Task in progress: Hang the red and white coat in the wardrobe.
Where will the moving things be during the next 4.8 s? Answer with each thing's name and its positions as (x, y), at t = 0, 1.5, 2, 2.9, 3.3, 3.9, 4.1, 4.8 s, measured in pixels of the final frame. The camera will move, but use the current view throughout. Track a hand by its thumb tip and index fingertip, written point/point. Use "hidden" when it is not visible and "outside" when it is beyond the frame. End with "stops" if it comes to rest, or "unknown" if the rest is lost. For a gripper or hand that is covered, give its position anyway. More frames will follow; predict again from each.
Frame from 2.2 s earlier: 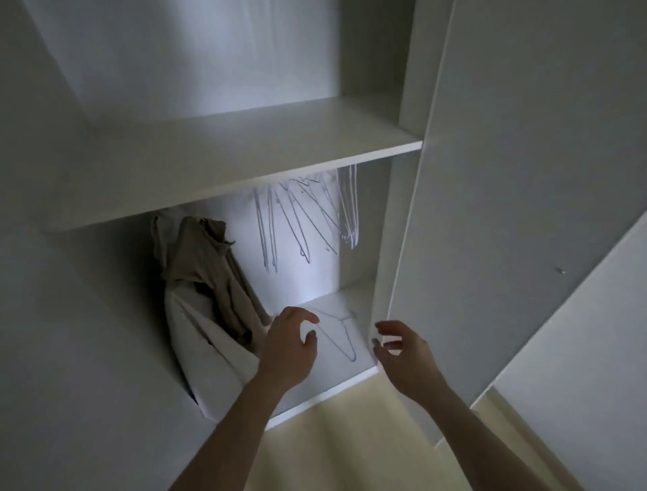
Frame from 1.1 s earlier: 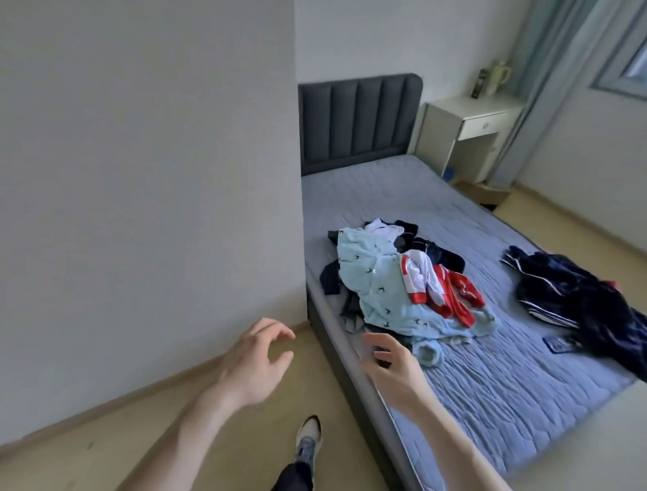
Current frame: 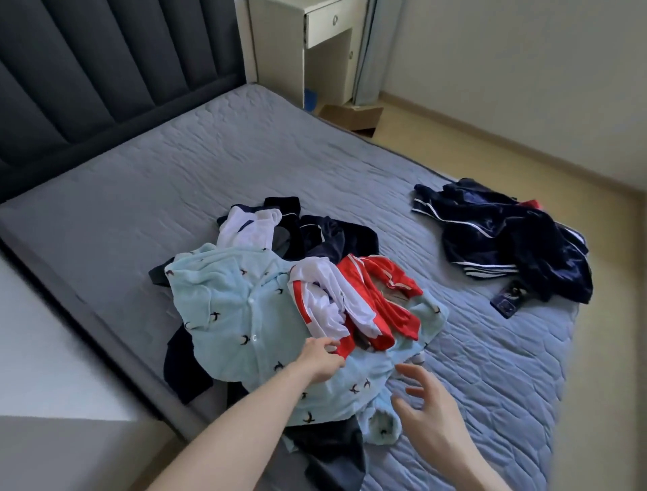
red and white zip jacket: (349, 299) outside hidden hidden hidden hidden hidden hidden

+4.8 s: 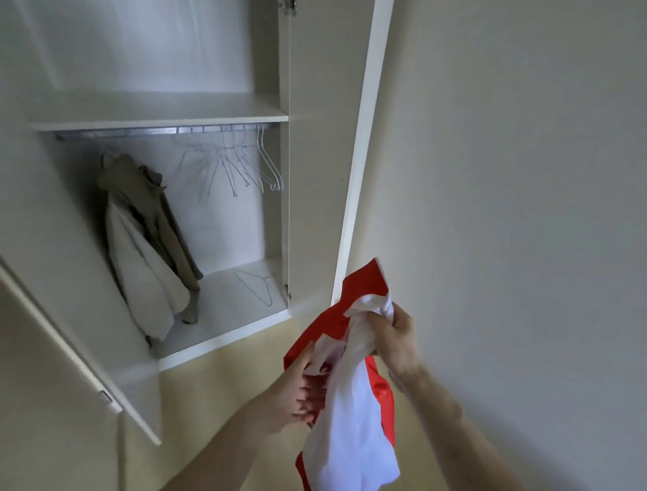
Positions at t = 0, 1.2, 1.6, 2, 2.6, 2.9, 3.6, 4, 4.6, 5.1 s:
red and white zip jacket: (349, 395) (317, 335) (238, 308) (185, 274) (160, 234) (161, 232) (162, 209) (144, 197) (145, 188) (154, 195)
left hand: (317, 344)/(329, 391) (305, 236)/(298, 243) (232, 217)/(227, 215) (185, 186)/(182, 171) (136, 129)/(137, 118) (140, 136)/(143, 128) (127, 174)/(133, 176) (115, 167)/(120, 168) (118, 157)/(124, 159) (120, 171)/(125, 169)
right hand: (369, 318)/(352, 311) (320, 297)/(316, 305) (251, 284)/(249, 291) (213, 265)/(210, 274) (178, 301)/(176, 309) (208, 265)/(215, 269) (182, 183)/(182, 179) (165, 181)/(174, 177) (200, 183)/(198, 176) (181, 165)/(185, 174)

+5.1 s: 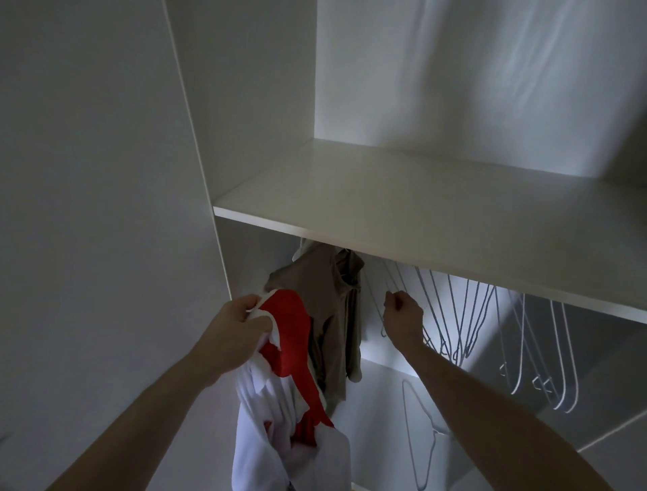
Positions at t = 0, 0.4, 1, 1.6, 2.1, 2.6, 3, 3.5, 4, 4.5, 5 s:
red and white zip jacket: (283, 400) (276, 419) outside outside outside hidden hidden hidden hidden hidden hidden
white wire hanger: (384, 294) (388, 306) (348, 434) outside outside hidden hidden hidden hidden hidden hidden
left hand: (265, 321)/(273, 323) (261, 345)/(271, 344) (248, 401)/(239, 416) (215, 428)/(208, 445) unknown
right hand: (391, 294)/(389, 311) (395, 314)/(384, 313) outside outside outside unknown

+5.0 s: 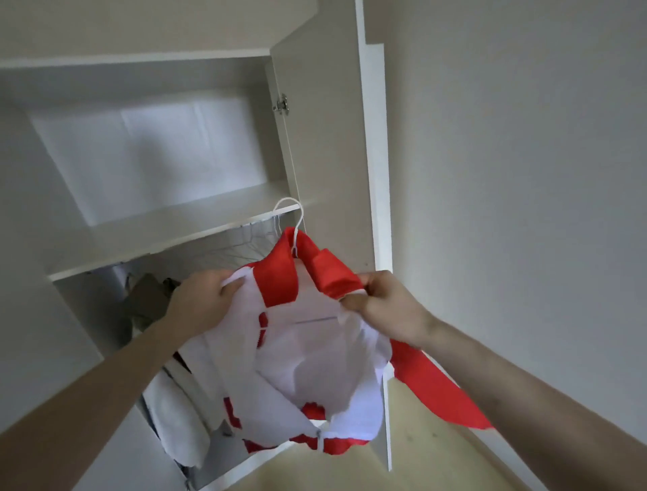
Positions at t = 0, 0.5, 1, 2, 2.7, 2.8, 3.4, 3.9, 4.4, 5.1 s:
red and white zip jacket: (298, 354) (331, 365) (334, 384) (325, 367) (323, 342) (322, 344) (332, 369) (342, 369) (411, 393) outside
white wire hanger: (295, 251) (333, 227) (325, 239) (351, 260) (348, 241) (348, 240) (362, 269) (385, 273) (477, 304) outside
left hand: (243, 271)/(237, 283) (263, 263)/(245, 286) (289, 283)/(284, 297) (303, 453)/(308, 446) (311, 422)/(312, 424) (314, 426)/(317, 429) (300, 446)/(307, 460) (300, 443)/(304, 446) (336, 458)/(344, 463) outside
right hand: (346, 300)/(356, 311) (388, 274)/(388, 247) (357, 293)/(367, 308) (364, 294)/(343, 303) (356, 282)/(326, 285) (356, 283)/(327, 284) (375, 303)/(363, 317) (392, 308)/(380, 322) (479, 355)/(470, 364) outside

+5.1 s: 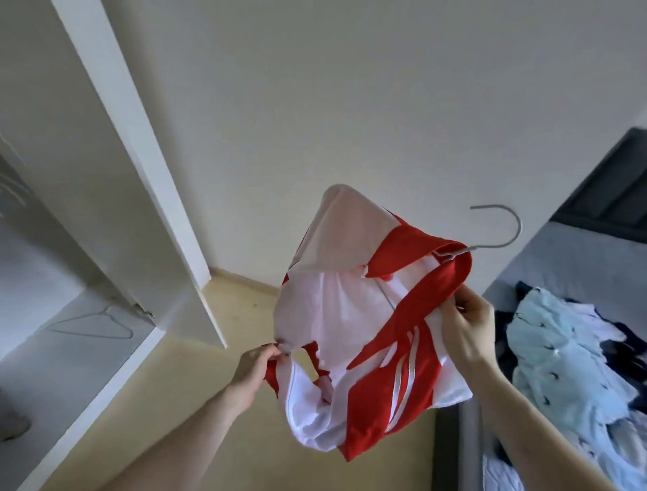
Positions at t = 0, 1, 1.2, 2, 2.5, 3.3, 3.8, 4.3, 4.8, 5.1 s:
red and white zip jacket: (364, 324) (612, 479) outside outside outside outside stops
white wire hanger: (451, 255) outside outside outside stops
left hand: (277, 354)/(286, 358) (513, 464)/(523, 459) (514, 485)/(525, 480) outside outside outside outside outside outside outside/(481, 490)
right hand: (445, 284)/(430, 301) outside outside outside outside outside outside outside outside outside

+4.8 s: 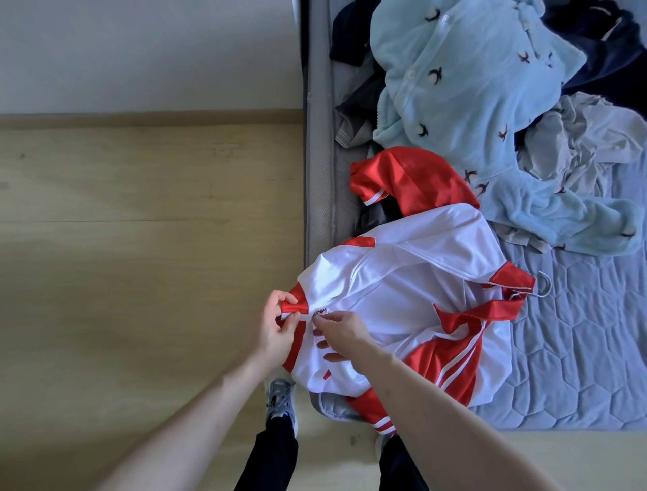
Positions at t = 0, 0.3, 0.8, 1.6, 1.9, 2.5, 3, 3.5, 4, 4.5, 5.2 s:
red and white zip jacket: (409, 296) (409, 295) (407, 295) (385, 304) (393, 306) (404, 313) (464, 330) outside hidden hidden hidden
white wire hanger: (518, 293) (518, 293) (518, 293) (518, 293) (518, 293) (512, 295) (546, 282) outside hidden hidden hidden
left hand: (291, 315)/(292, 306) (284, 315)/(285, 305) (285, 315)/(287, 306) (249, 301)/(250, 292) (259, 295)/(263, 284) (407, 261)/(408, 244) (460, 255)/(490, 204) (541, 123)/(457, 202) unknown
right hand: (317, 317)/(314, 325) (314, 318)/(313, 325) (314, 315)/(315, 316) (421, 301)/(427, 303) (512, 300)/(520, 302) (489, 318)/(500, 324) (549, 332)/(568, 358) unknown

